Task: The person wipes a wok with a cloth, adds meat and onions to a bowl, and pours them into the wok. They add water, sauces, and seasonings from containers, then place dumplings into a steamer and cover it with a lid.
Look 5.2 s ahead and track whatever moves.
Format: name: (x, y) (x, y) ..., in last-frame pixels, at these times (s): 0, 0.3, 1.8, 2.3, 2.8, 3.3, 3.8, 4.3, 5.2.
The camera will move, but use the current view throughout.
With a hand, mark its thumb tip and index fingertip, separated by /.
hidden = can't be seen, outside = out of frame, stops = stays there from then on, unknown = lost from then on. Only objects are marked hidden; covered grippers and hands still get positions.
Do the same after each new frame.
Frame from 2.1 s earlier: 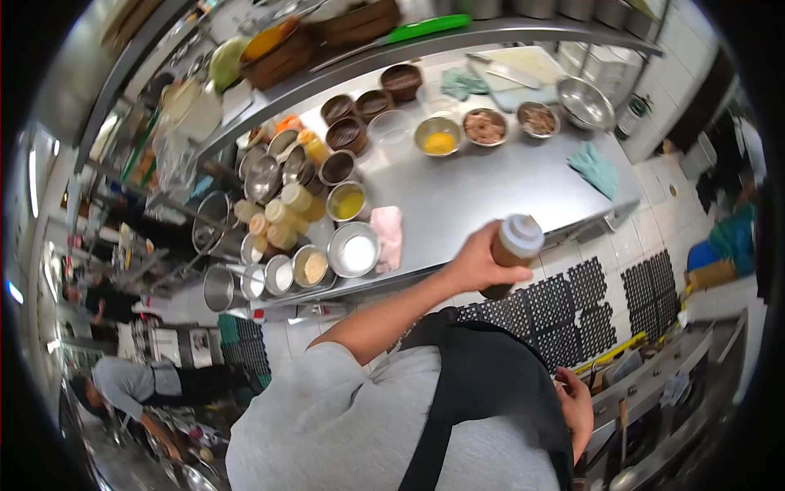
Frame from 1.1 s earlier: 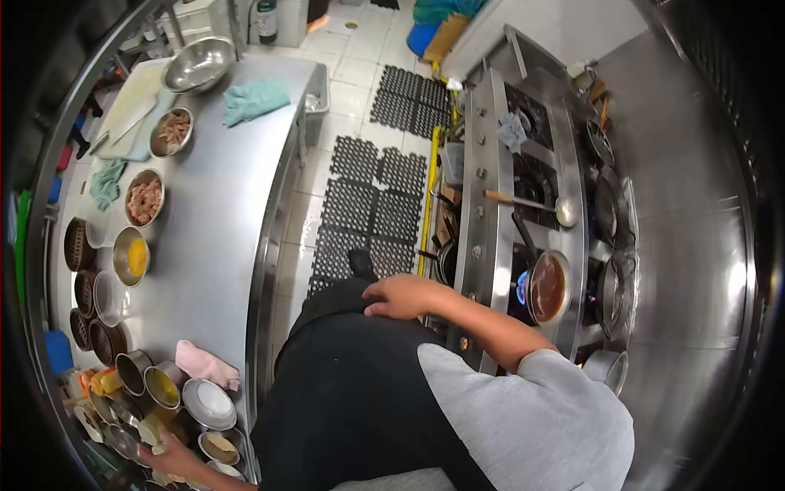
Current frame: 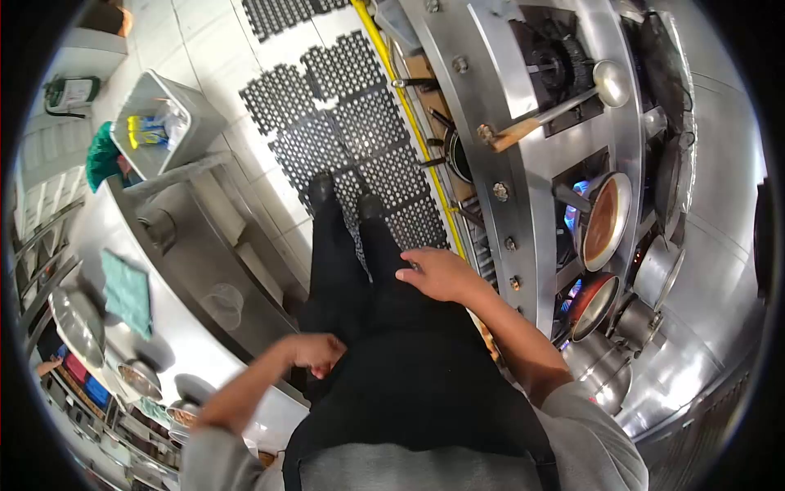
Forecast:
steel wok with black handle: (459, 152) (459, 152) (436, 148) (323, 156) (293, 135) (208, 65) hidden hidden hidden
left hand: (343, 362)/(342, 366) (359, 188)/(356, 192) (404, 174)/(402, 179) (305, 217)/(306, 215) (281, 265)/(288, 251) (183, 190)/(211, 173) (86, 82)/(80, 74) unknown
right hand: (402, 273)/(407, 254) (401, 205)/(401, 209) (464, 179)/(467, 186) (452, 179)/(443, 187) (357, 172)/(354, 170) (281, 93)/(282, 103) outside unknown

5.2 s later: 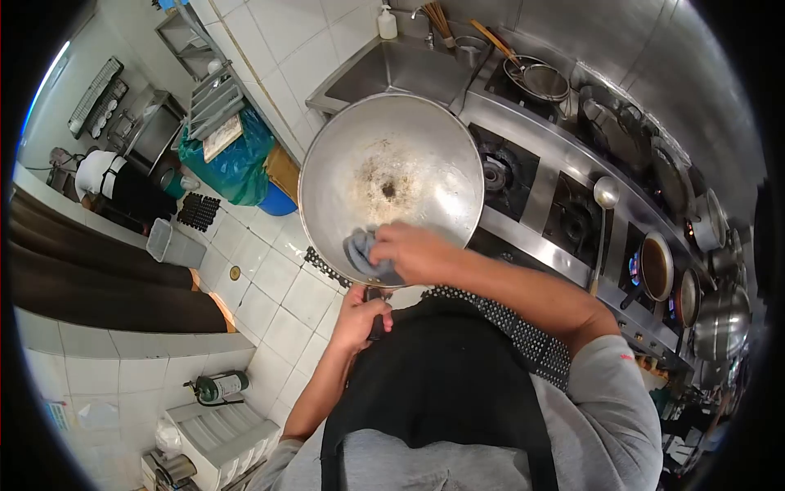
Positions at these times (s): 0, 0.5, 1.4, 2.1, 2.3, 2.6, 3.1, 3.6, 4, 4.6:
steel wok with black handle: (391, 189) (412, 201) (498, 163) stops
blue-grey cloth: (367, 254) (431, 142) (547, 234) (559, 252) stops
green long-nosed lighter: hidden hidden hidden hidden hidden hidden hidden hidden outside (534, 220)
left hand: (387, 307)/(388, 288) (393, 320)/(399, 299) (496, 203)/(502, 208) (551, 94)/(563, 112) (500, 69)/(511, 80) (545, 83)/(569, 108) (605, 314)/(588, 325) (577, 357)/(565, 351) (497, 298)/(488, 293) (469, 251)/(453, 244)
right hand: (401, 242)/(382, 236) (447, 192)/(431, 180) (548, 267)/(553, 243) (581, 265)/(596, 253) (575, 301)/(590, 293) (583, 358)/(597, 356) unknown

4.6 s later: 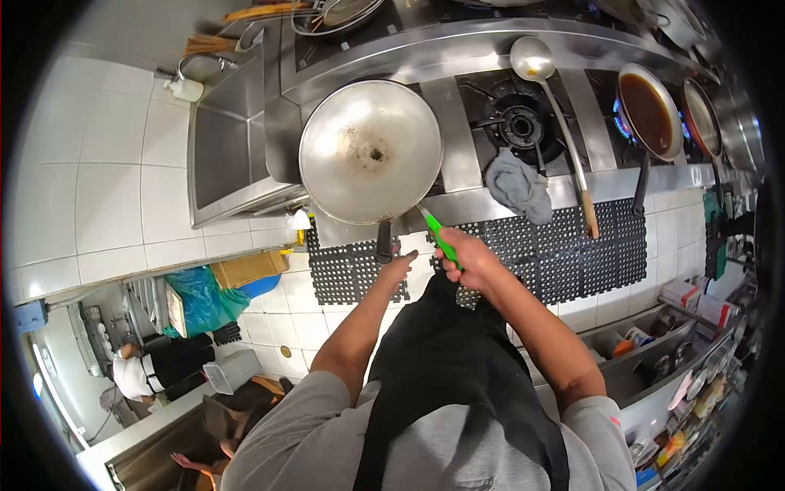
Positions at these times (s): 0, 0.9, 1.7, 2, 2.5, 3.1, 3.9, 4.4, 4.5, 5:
steel wok with black handle: (370, 151) (370, 151) (367, 153) (375, 152) (388, 156) stops
green long-nosed lighter: (439, 236) (402, 217) (415, 222) (419, 221) (409, 202) (542, 329) hidden hidden hidden hidden
left hand: (417, 254)/(400, 249) (415, 228)/(420, 227) (359, 238)/(372, 254) (356, 241)/(368, 257) (349, 240)/(358, 255) (331, 224)/(335, 240) (509, 275)/(500, 282) (516, 295)/(506, 298) (530, 292)/(519, 294) (568, 269)/(561, 273)
right hand: (444, 232)/(436, 236) (421, 218)/(414, 222) (415, 206)/(411, 211) (418, 217)/(411, 219) (410, 204)/(408, 216) (533, 339)/(527, 328) unknown

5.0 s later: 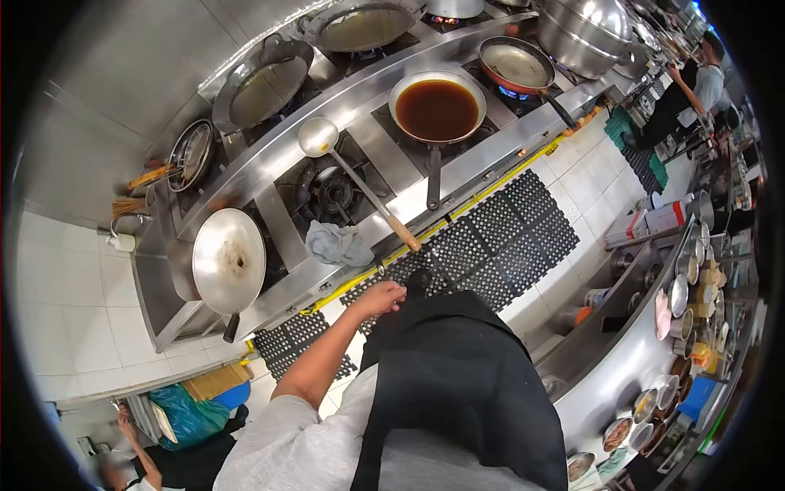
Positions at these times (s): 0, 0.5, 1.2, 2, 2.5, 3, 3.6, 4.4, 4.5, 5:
steel ladle with wooden handle: (359, 183) (354, 182) (402, 144) (347, 189) stops
small steel bowl of meat strips: (579, 466) (579, 466) (579, 466) (579, 466) (579, 466) (579, 466) (579, 425) (485, 325) (460, 314) (338, 258)
left hand: (404, 288)/(404, 293) (391, 212)/(399, 223) (378, 219)/(367, 219) (383, 224)/(385, 235) (340, 259)/(330, 249) (400, 271)/(400, 264) (481, 328)/(475, 329) (463, 310)/(478, 310) (438, 294)/(449, 276) (319, 257)/(330, 242)
right hand: (412, 314)/(405, 313) (422, 283)/(417, 283) (428, 279)/(423, 278) (439, 295)/(434, 293) (527, 367)/(526, 362) (560, 428)/(549, 429) (567, 439)/(566, 435) (500, 358)/(488, 339) (463, 352)/(444, 333) (333, 287)/(332, 285)

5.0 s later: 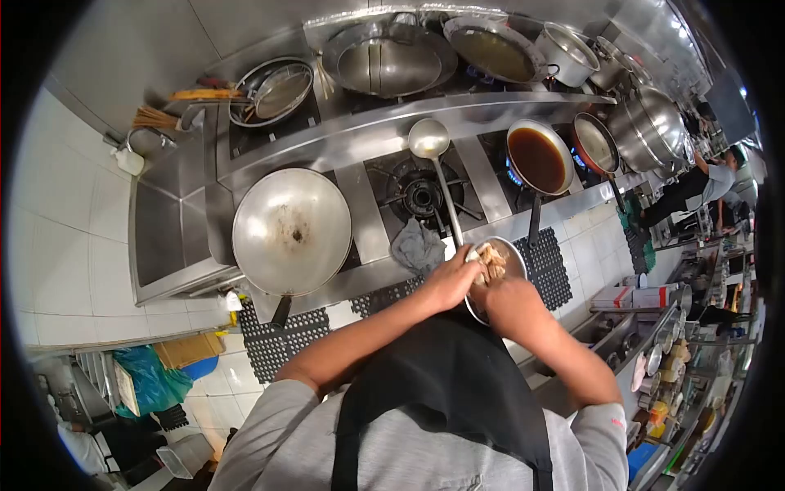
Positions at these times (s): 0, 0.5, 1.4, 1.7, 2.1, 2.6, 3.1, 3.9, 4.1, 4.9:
small steel bowl of meat strips: (495, 275) (414, 237) (460, 216) (465, 213) (470, 212) (463, 207) (419, 209) (372, 198) (368, 198) (360, 235)
clump of pale raw meat pieces: hidden hidden (451, 237) (451, 237) (451, 237) (451, 237) (433, 231) (419, 130) (407, 81) (391, 73)
left hand: (478, 270)/(481, 257) (382, 251)/(389, 242) (392, 224)/(402, 220) (398, 222)/(408, 218) (403, 219)/(411, 216) (419, 222)/(415, 203) (401, 223)/(396, 203) (357, 212)/(365, 204) (355, 229)/(355, 219) (352, 282)/(353, 263)
right hand: (491, 302)/(485, 299) (506, 285)/(512, 278) (480, 255)/(483, 259) (479, 256)/(482, 260) (478, 256)/(484, 259) (483, 237)/(488, 230) (441, 234)/(445, 224) (423, 123)/(409, 123) (405, 76)/(407, 79) (568, 74)/(553, 61)

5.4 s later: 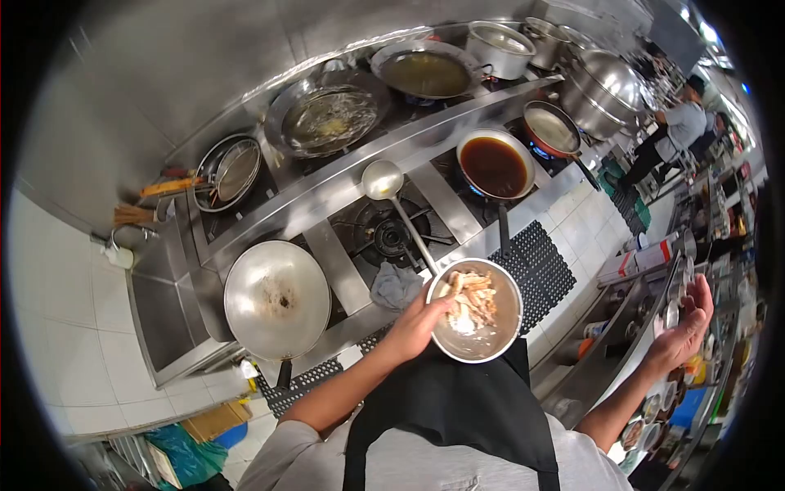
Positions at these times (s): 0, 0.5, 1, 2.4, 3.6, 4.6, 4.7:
small steel bowl of meat strips: (473, 311) (585, 370) (622, 404) hidden hidden hidden hidden
left hand: (444, 304)/(453, 290) (588, 351)/(586, 352) (636, 383)/(629, 391) unknown
right hand: (704, 312)/(703, 279) (689, 413)/(695, 412) unknown

